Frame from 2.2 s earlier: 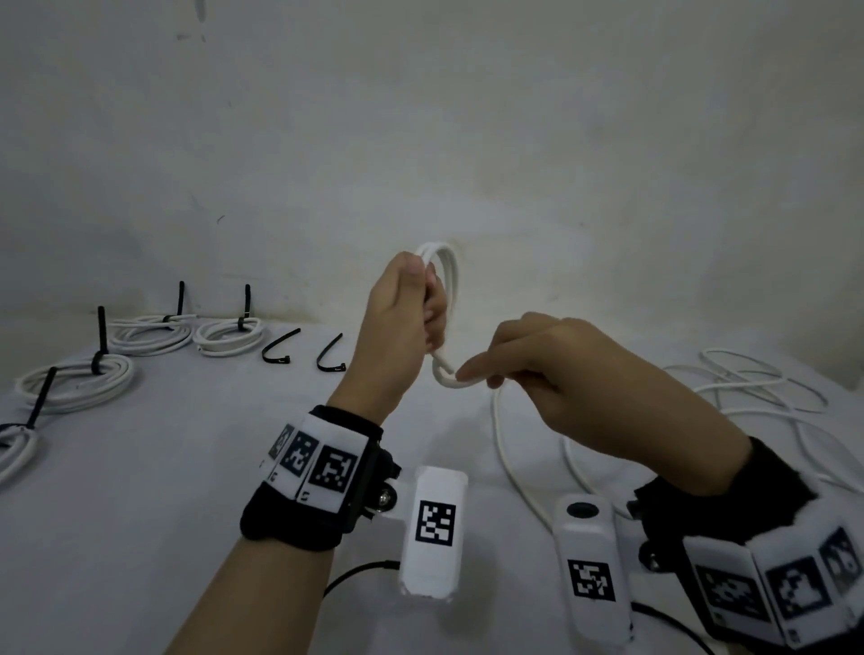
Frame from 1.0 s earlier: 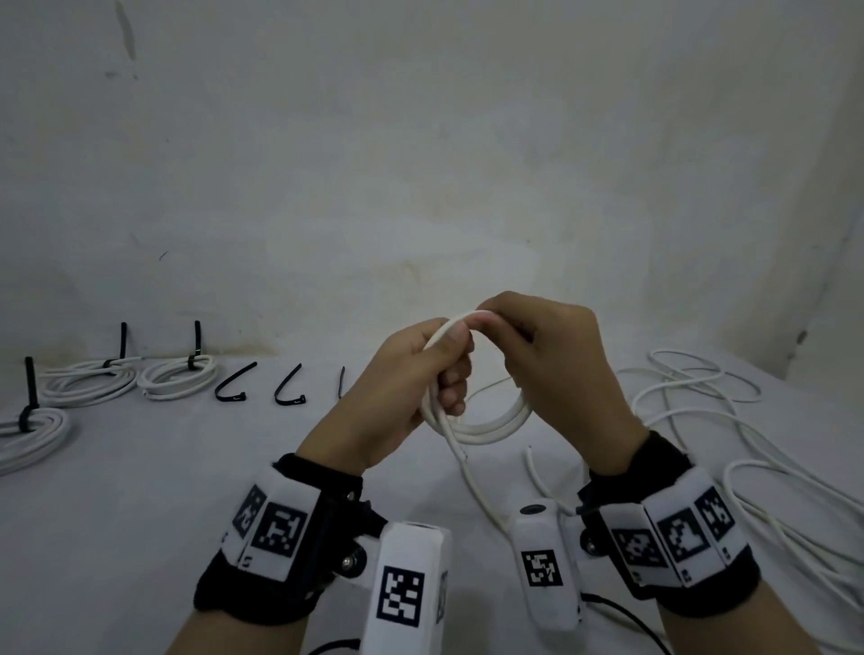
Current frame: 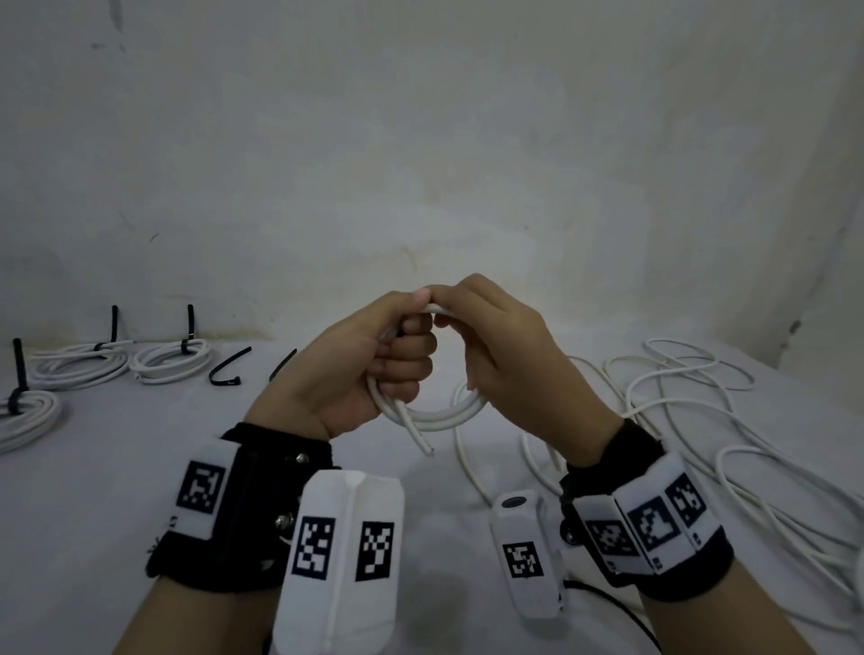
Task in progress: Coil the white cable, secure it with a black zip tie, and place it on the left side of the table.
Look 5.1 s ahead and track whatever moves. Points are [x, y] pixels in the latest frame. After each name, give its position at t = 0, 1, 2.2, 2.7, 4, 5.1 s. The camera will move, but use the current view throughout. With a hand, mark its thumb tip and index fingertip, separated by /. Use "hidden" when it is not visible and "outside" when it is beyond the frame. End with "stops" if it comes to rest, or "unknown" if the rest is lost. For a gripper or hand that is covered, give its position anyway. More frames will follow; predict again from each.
white cable: [429, 371] [313, 279] [447, 352] [458, 359] [449, 350] [278, 304]
left hand: [431, 291]/[406, 328] [251, 239]/[246, 282] [426, 291]/[425, 334] [428, 280]/[424, 331] [428, 280]/[406, 329] [212, 270]/[234, 305]
right hand: [468, 319]/[423, 293] [520, 307]/[507, 288] [446, 307]/[466, 308] [473, 298]/[462, 279] [468, 305]/[447, 282] [480, 362]/[430, 345]

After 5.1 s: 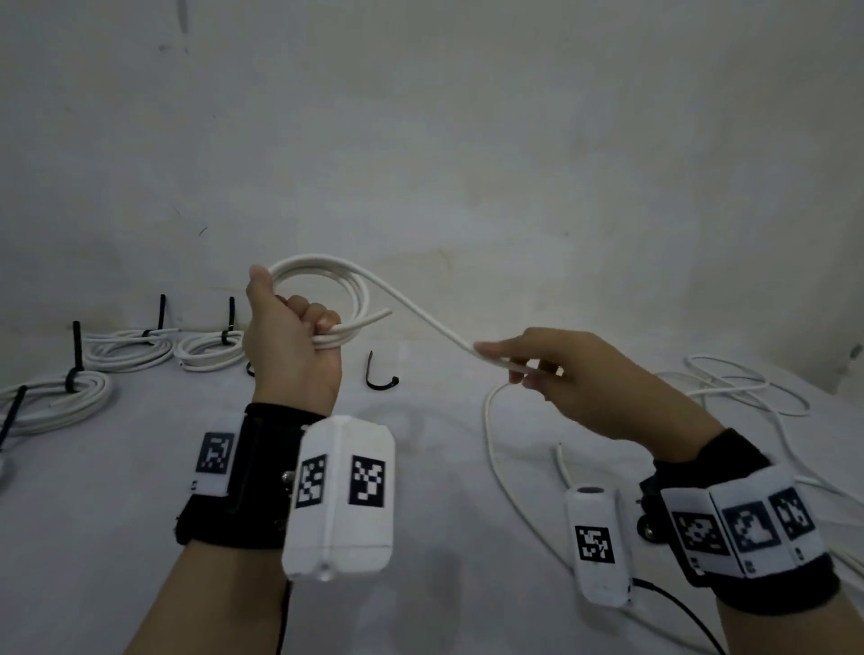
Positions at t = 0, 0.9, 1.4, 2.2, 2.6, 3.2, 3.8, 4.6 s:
white cable: [324, 300] [510, 363] [501, 370] [500, 370] [486, 358] [396, 305] [358, 303] [507, 368]
left hand: [262, 264]/[283, 299] [497, 288]/[497, 337] [507, 321]/[501, 325] [498, 308]/[502, 323] [465, 286]/[477, 327] [346, 252]/[373, 283] [323, 246]/[329, 278] [516, 292]/[504, 336]
right hand: [521, 369]/[471, 349] [503, 300]/[513, 297] [516, 306]/[497, 299] [514, 304]/[500, 305] [522, 306]/[503, 299] [550, 340]/[506, 310] [535, 379]/[469, 385] [505, 312]/[526, 310]

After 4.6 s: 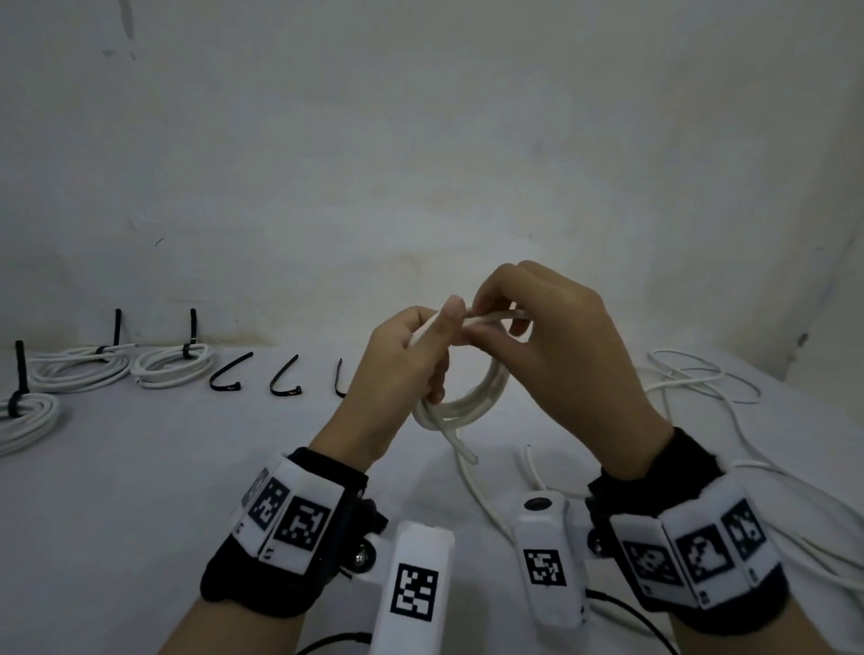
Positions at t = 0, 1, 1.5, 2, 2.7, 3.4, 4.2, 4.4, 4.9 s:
white cable: [463, 371] [447, 350] [459, 351] [424, 327] [331, 301] [453, 403] [458, 385] [457, 381] [457, 372]
left hand: [469, 296]/[461, 340] [431, 290]/[454, 287] [428, 290]/[461, 307] [385, 265]/[388, 314] [273, 257]/[302, 291] [440, 324]/[439, 374] [470, 327]/[458, 362] [467, 317]/[465, 356] [451, 296]/[437, 347]
right hand: [458, 316]/[480, 313] [485, 312]/[455, 298] [487, 287]/[454, 288] [487, 301]/[461, 299] [466, 367]/[441, 373] [445, 355]/[433, 357] [471, 334]/[469, 340] [497, 342]/[488, 346] [479, 334]/[489, 336]

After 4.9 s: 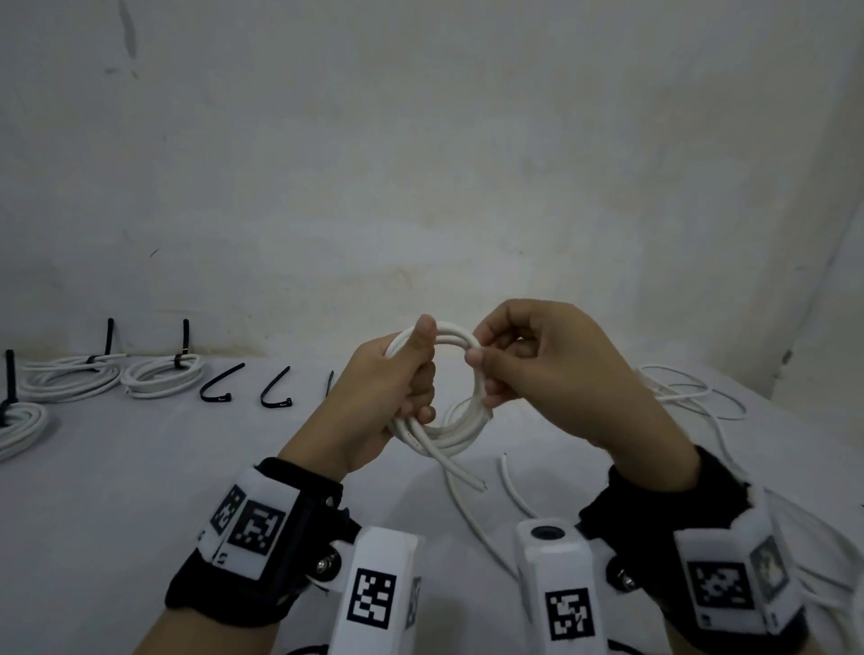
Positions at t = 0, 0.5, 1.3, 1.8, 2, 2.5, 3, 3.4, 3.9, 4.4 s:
white cable: [440, 389] [422, 389] [432, 400] [432, 396] [423, 380] [422, 372] [448, 377] [399, 360] [213, 343] [254, 331]
black zip tie: [328, 385] [328, 385] [328, 385] [328, 385] [328, 385] [328, 385] [328, 385] [328, 385] [328, 385] [306, 398]
left hand: [434, 315]/[420, 363] [418, 305]/[403, 358] [433, 320]/[407, 362] [440, 325]/[431, 370] [430, 340]/[426, 345] [416, 328]/[428, 318] [424, 320]/[449, 359] [362, 312]/[391, 337] [163, 300]/[205, 319] [206, 283]/[246, 305]
right hand: [462, 351]/[471, 353] [440, 348]/[456, 344] [432, 365]/[454, 330] [438, 348]/[430, 342] [438, 334]/[430, 328] [441, 335]/[433, 323] [496, 325]/[470, 364] [427, 310]/[414, 353] [337, 367]/[345, 380] [333, 417]/[339, 407]

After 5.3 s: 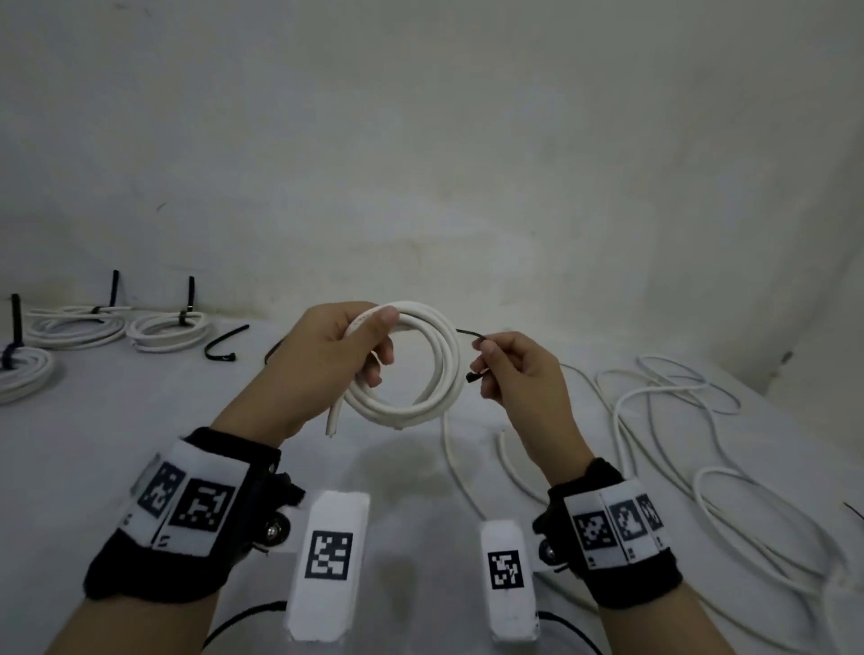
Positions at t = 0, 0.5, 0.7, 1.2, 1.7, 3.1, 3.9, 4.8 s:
white cable: [402, 365] [401, 441] [411, 461] [406, 463] [409, 470] [393, 477] [389, 497] [401, 489]
black zip tie: [479, 346] [459, 382] [452, 414] [477, 426] [461, 424] [384, 449] [391, 472] [402, 474]
left hand: [388, 307]/[406, 338] [371, 384]/[403, 406] [388, 401]/[415, 427] [389, 408]/[409, 432] [398, 422]/[430, 412] [392, 420]/[412, 420] [403, 440]/[424, 444] [412, 426]/[414, 406]
right hand: [489, 344]/[475, 351] [451, 398]/[449, 401] [431, 412]/[433, 417] [439, 403]/[417, 427] [431, 402]/[430, 416] [426, 406]/[421, 397] [417, 424]/[406, 409] [412, 404]/[418, 412]

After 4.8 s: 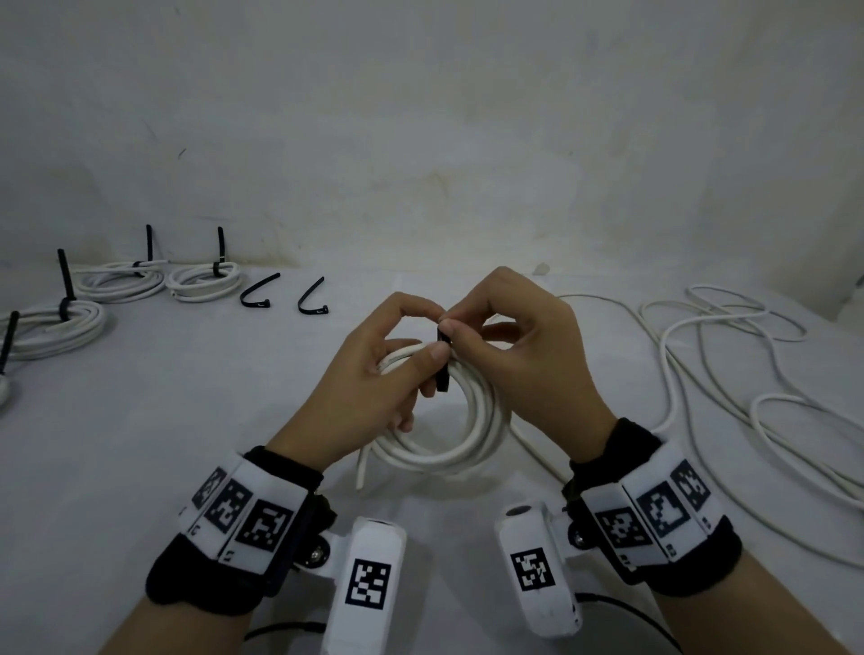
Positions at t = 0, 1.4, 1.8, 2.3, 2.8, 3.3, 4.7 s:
white cable: [440, 406] [435, 362] [433, 363] [436, 354] [441, 352] [442, 354] [428, 384]
black zip tie: [443, 357] [425, 284] [422, 283] [442, 270] [440, 272] [440, 277] [419, 309]
left hand: [448, 342]/[449, 326] [383, 306]/[409, 362] [398, 311]/[413, 356] [430, 392]/[428, 342] [443, 380]/[426, 344] [445, 373]/[431, 352] [402, 326]/[425, 322]
right hand: [447, 324]/[454, 331] [452, 336]/[438, 317] [451, 338]/[438, 319] [460, 333]/[449, 322] [462, 332]/[454, 312] [461, 333]/[452, 312] [428, 344]/[429, 321]

